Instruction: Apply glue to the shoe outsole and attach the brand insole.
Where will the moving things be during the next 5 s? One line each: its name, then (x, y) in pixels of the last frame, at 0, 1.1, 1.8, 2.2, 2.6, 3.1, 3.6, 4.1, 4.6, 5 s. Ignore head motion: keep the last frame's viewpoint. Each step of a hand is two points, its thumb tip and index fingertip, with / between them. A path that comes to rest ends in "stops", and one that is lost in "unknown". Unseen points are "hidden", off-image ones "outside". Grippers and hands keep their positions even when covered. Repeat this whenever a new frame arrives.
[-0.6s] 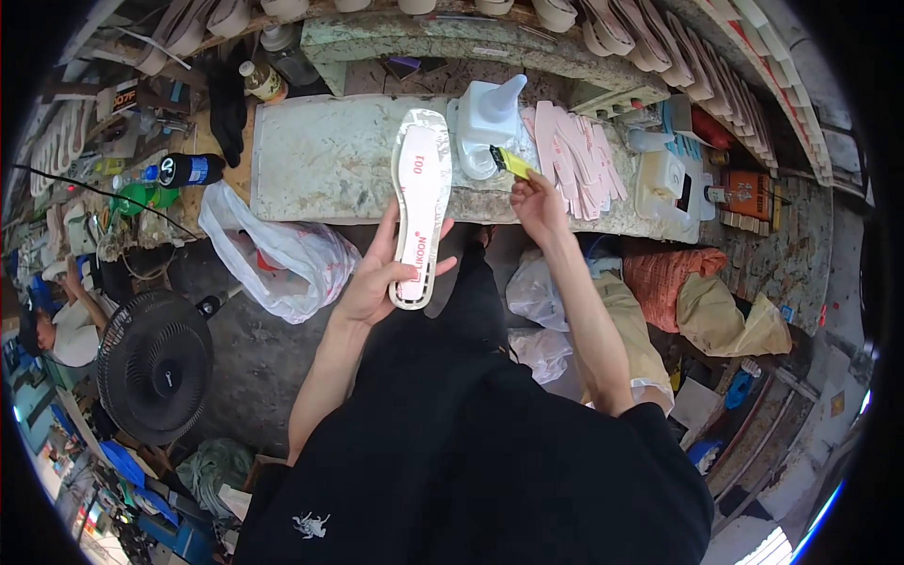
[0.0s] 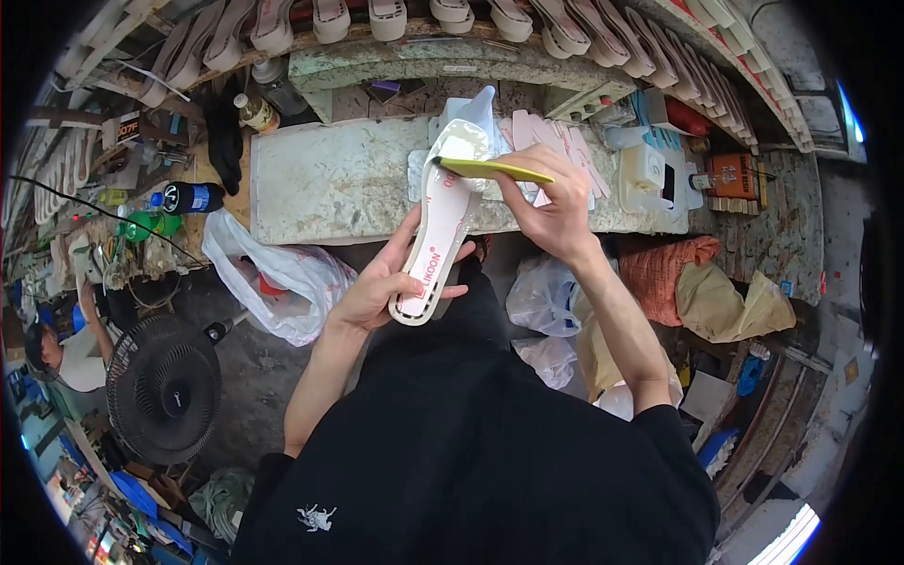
white outsole with pink brand insole: (441, 222) (393, 211) (601, 152) (739, 201) (782, 173) (770, 141) (789, 167) hidden hidden hidden
yellow-green glue brush: (493, 169) (530, 135) (492, 159) (479, 167) stops
left hand: (422, 293)/(430, 201) (362, 256)/(381, 201) (520, 205)/(504, 139) (689, 225)/(670, 171) (545, 211)/(532, 181) (510, 200)/(491, 173) (702, 229)/(697, 194) (661, 347)/(666, 314) (526, 367)/(549, 354) (329, 326)/(323, 317)
right hand: (508, 167)/(503, 154) (533, 141)/(529, 138) (516, 274)/(581, 218) (660, 244)/(686, 242) (763, 187)/(771, 196) (756, 142)/(769, 153) (663, 212)/(652, 190) (655, 301)/(653, 267) (598, 384)/(602, 366) (478, 461)/(475, 458)

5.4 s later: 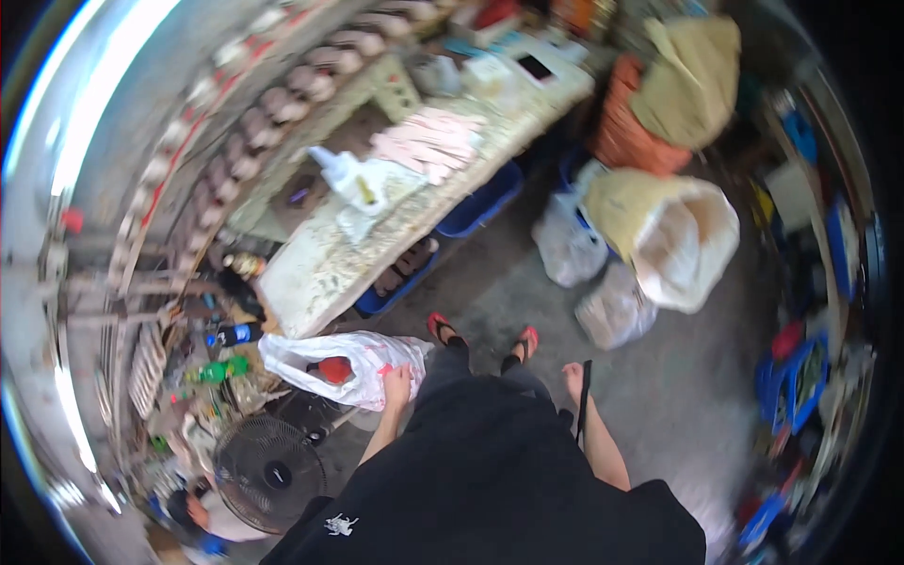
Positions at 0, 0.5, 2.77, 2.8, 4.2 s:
translucent funnel-shaped glue pot cover: (329, 162) (329, 162) (326, 164) (326, 160) (352, 203)
left hand: (401, 364)/(405, 377) (364, 307)/(365, 296) (395, 347)/(397, 347) (398, 352)/(402, 352) (338, 333)/(344, 330)
right hand: (562, 362)/(559, 369) (433, 253)/(423, 267) (318, 165)/(320, 158) (322, 159)/(325, 154) (395, 270)/(406, 267)

